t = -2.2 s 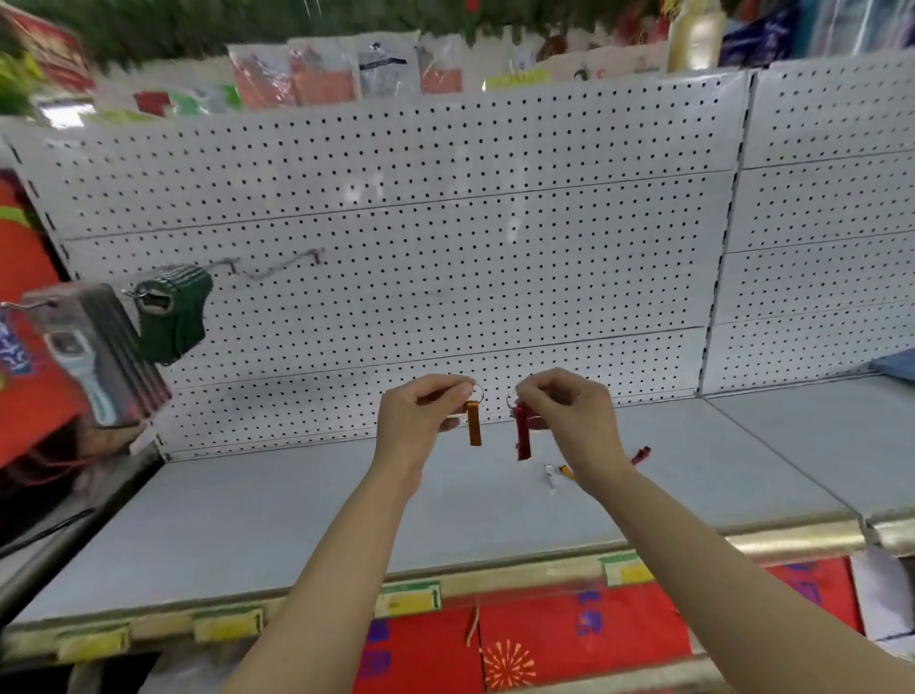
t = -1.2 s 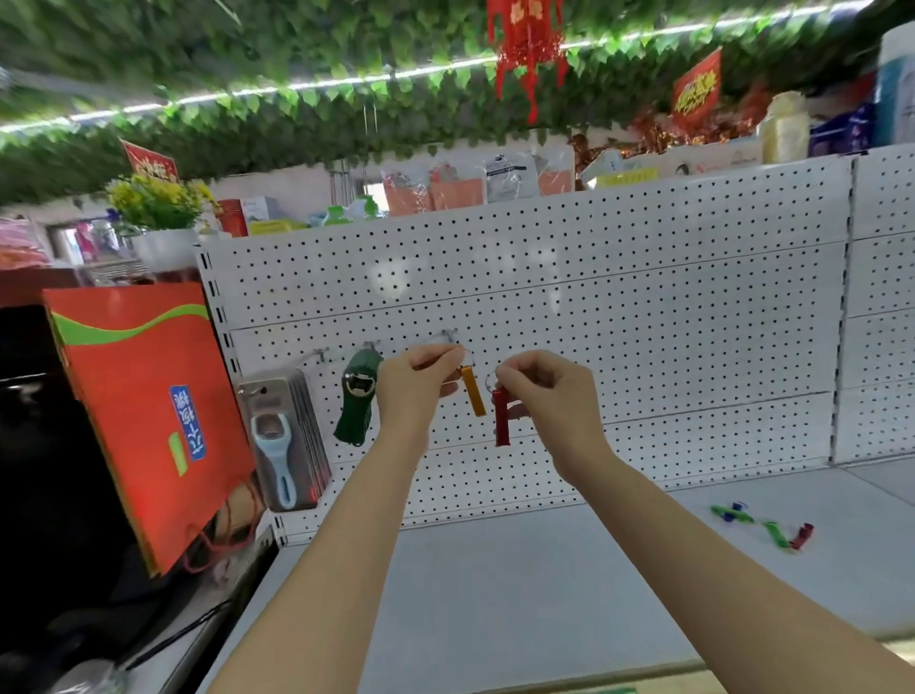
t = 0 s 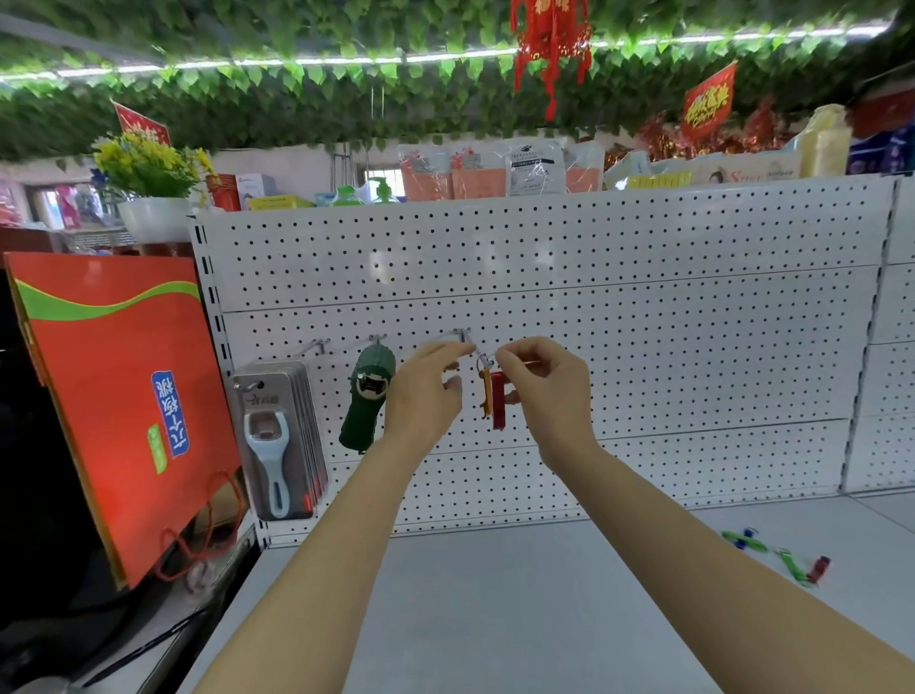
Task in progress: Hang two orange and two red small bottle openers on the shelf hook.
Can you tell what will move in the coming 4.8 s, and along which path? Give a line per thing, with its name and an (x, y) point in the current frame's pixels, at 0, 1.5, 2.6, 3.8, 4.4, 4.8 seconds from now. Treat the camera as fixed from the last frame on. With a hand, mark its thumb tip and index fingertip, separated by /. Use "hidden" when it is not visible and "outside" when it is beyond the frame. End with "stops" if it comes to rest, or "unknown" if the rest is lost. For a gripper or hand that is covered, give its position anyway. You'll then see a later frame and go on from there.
small orange bottle opener: hidden hidden (747, 593) (758, 561) (767, 524) (759, 547)
small red bottle opener: (818, 569) (818, 569) (818, 569) (810, 551) (812, 537) (798, 543)
left hand: (452, 376)/(472, 343) (551, 487)/(536, 459) (736, 577)/(744, 573) (767, 559)/(753, 553) (764, 521)/(755, 514) (763, 523)/(774, 518)
right hand: (505, 354)/(500, 357) (631, 458)/(630, 430) (863, 589)/(848, 564) (811, 554)/(814, 554) (831, 527)/(828, 527) (816, 525)/(815, 529)

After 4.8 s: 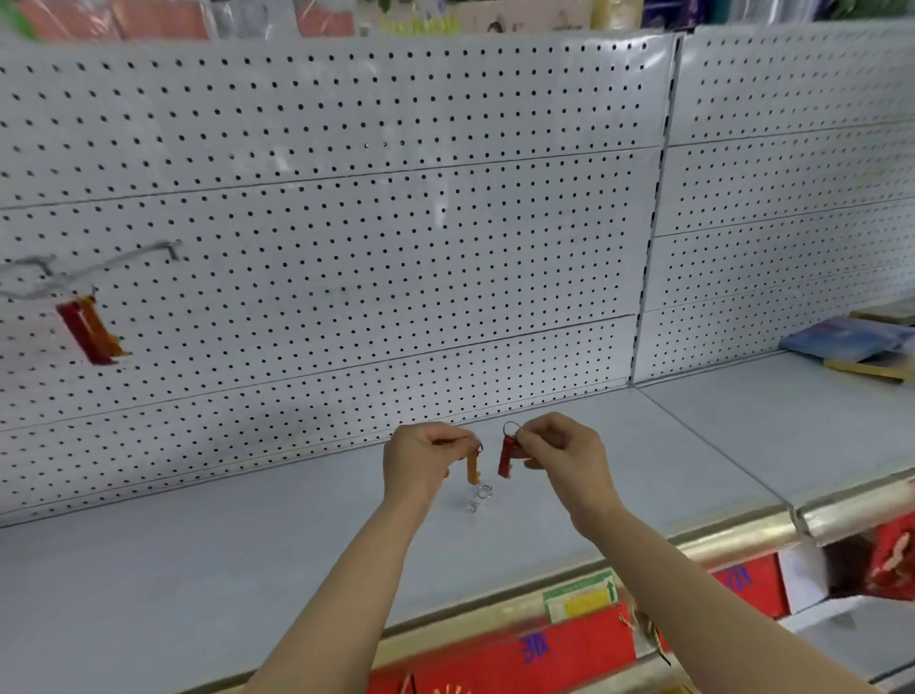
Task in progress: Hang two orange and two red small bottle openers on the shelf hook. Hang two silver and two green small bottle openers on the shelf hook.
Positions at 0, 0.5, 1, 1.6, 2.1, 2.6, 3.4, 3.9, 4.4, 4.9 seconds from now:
small orange bottle opener: (473, 465) (347, 487) (99, 420) (25, 336) (59, 338) (60, 338) hidden hidden hidden hidden
small red bottle opener: (506, 456) (387, 486) (119, 438) (27, 379) (41, 360) (29, 341) (69, 339) stops
left hand: (478, 440)/(481, 436) (336, 440)/(333, 439) (51, 361)/(64, 353) outside (40, 285)/(43, 278) (7, 333)/(49, 274) (39, 333)/(54, 288) (204, 431)/(212, 400) (443, 486)/(440, 467) (483, 492)/(487, 480)
right hand: (523, 436)/(521, 441) (403, 444)/(398, 452) (134, 382)/(128, 392) (32, 329)/(30, 336) (39, 310)/(40, 318) (26, 288)/(22, 299) (97, 315)/(104, 305) (321, 394)/(330, 360) (576, 460)/(576, 433) (593, 458)/(589, 440)

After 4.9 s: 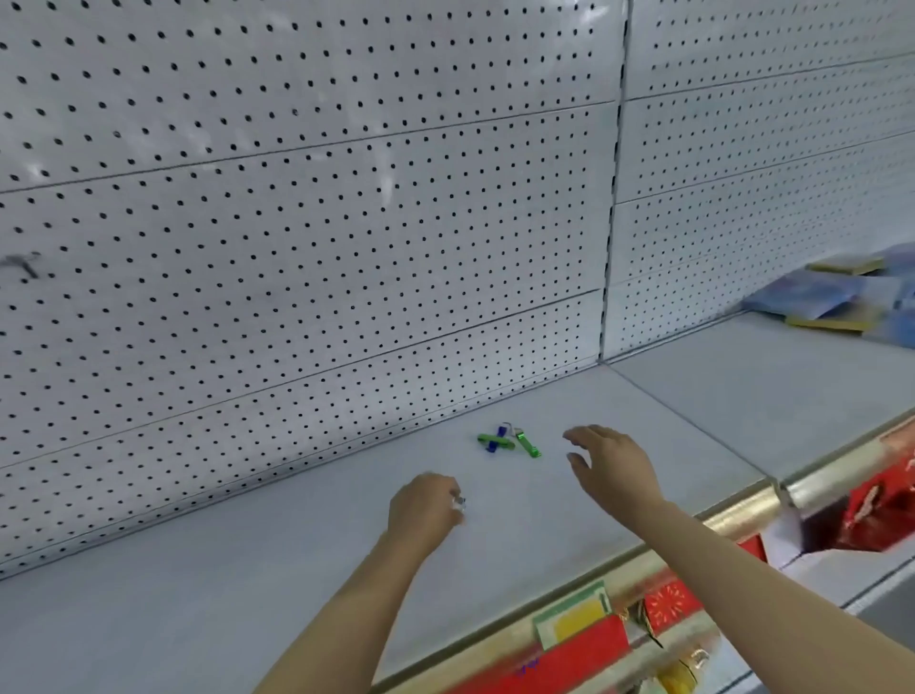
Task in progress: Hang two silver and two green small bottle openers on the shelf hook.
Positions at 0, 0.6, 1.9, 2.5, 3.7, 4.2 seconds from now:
small silver bottle opener: (459, 499) (460, 504) (445, 475) (381, 519) outside outside
small green bottle opener: (528, 445) hidden (490, 445) (431, 524) outside outside
left hand: (458, 506)/(461, 491) (461, 495)/(463, 493) (447, 450)/(441, 440) (343, 487)/(336, 473) outside outside
right hand: (573, 455)/(567, 435) (514, 433)/(521, 419) (494, 421)/(489, 423) (437, 477)/(429, 485) outside outside

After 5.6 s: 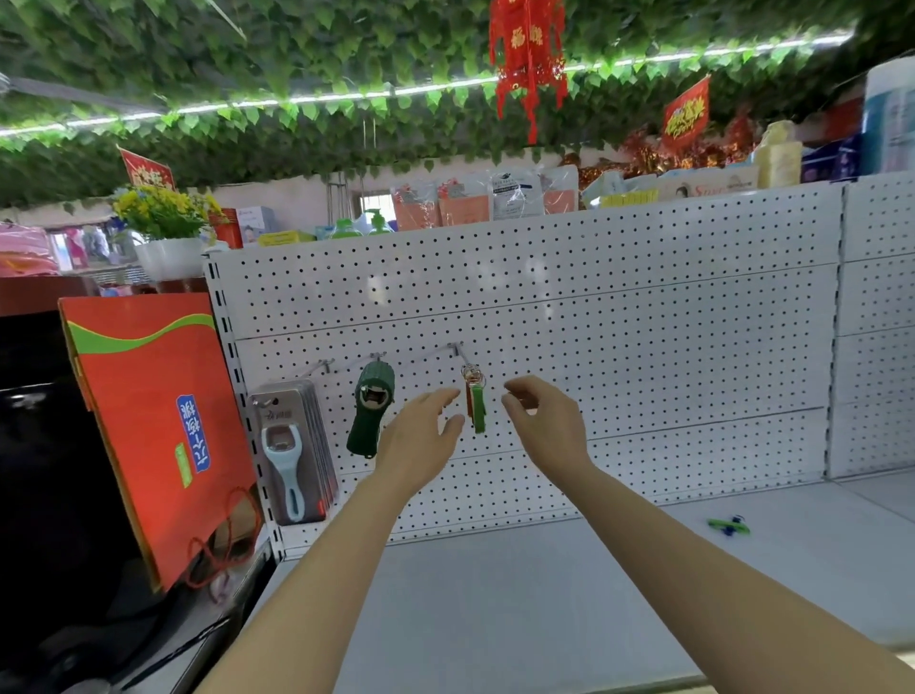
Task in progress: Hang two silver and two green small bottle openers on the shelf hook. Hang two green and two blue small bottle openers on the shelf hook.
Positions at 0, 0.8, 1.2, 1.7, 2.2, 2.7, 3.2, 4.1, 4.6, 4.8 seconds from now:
small green bottle opener: (728, 527) (728, 527) (728, 527) (728, 527) (721, 533) (731, 536) (716, 536) (705, 504) (699, 503) (678, 513)
small blue bottle opener: (732, 525) (732, 525) (732, 525) (732, 525) (732, 525) (729, 537) (726, 533) (754, 505) (754, 516) (733, 513)
left hand: (458, 411)/(457, 385) (679, 508)/(661, 495) (748, 528)/(730, 516) (732, 521)/(734, 515) (710, 528)/(709, 525) (730, 539)/(723, 532) (705, 539)/(711, 536) (697, 490)/(693, 486) (683, 480)/(684, 473) (663, 472)/(665, 467)
right hand: (508, 391)/(504, 386) (809, 500)/(795, 480) (863, 525)/(849, 505) (818, 518)/(806, 508) (758, 509)/(741, 501) (736, 525)/(709, 514) (729, 514)/(722, 521) (746, 484)/(743, 485) (737, 481)/(734, 483) (718, 473)/(715, 476)

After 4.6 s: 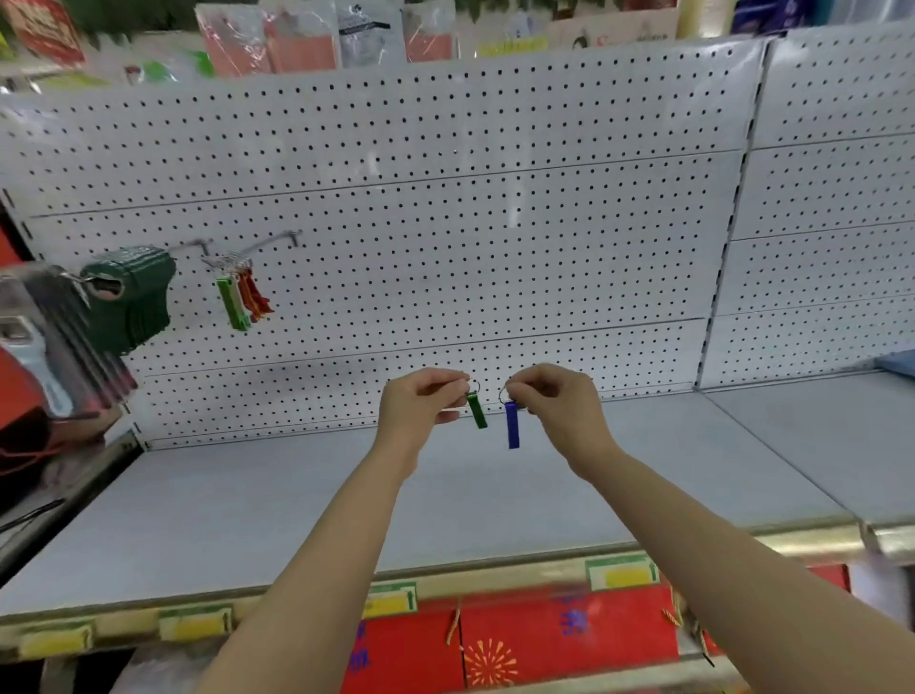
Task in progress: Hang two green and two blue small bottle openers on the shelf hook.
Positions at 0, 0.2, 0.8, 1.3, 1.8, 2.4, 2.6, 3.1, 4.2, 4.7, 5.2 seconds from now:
small green bottle opener: (476, 411) (423, 420) (236, 354) (210, 296) (225, 304) (216, 306) (216, 306) (216, 306) hidden hidden hidden
small blue bottle opener: (512, 425) (457, 423) (253, 361) (212, 343) (204, 326) (206, 298) (213, 300) (222, 306) (235, 311) stops
left hand: (463, 387)/(466, 380) (413, 379)/(417, 373) (220, 311)/(226, 305) (198, 251)/(197, 247) (216, 262)/(214, 258) (201, 281)/(212, 254) (204, 289)/(215, 251) (197, 287)/(207, 253) (215, 345)/(237, 293) (207, 264)/(274, 283) (195, 273)/(252, 285)
right hand: (514, 389)/(509, 391) (465, 381)/(457, 384) (266, 315)/(257, 317) (220, 294)/(210, 296) (209, 280)/(197, 283) (205, 249)/(199, 250) (215, 253)/(209, 254) (225, 261)/(210, 262) (243, 344)/(239, 292) (258, 265)/(235, 281) (251, 269)/(252, 287)

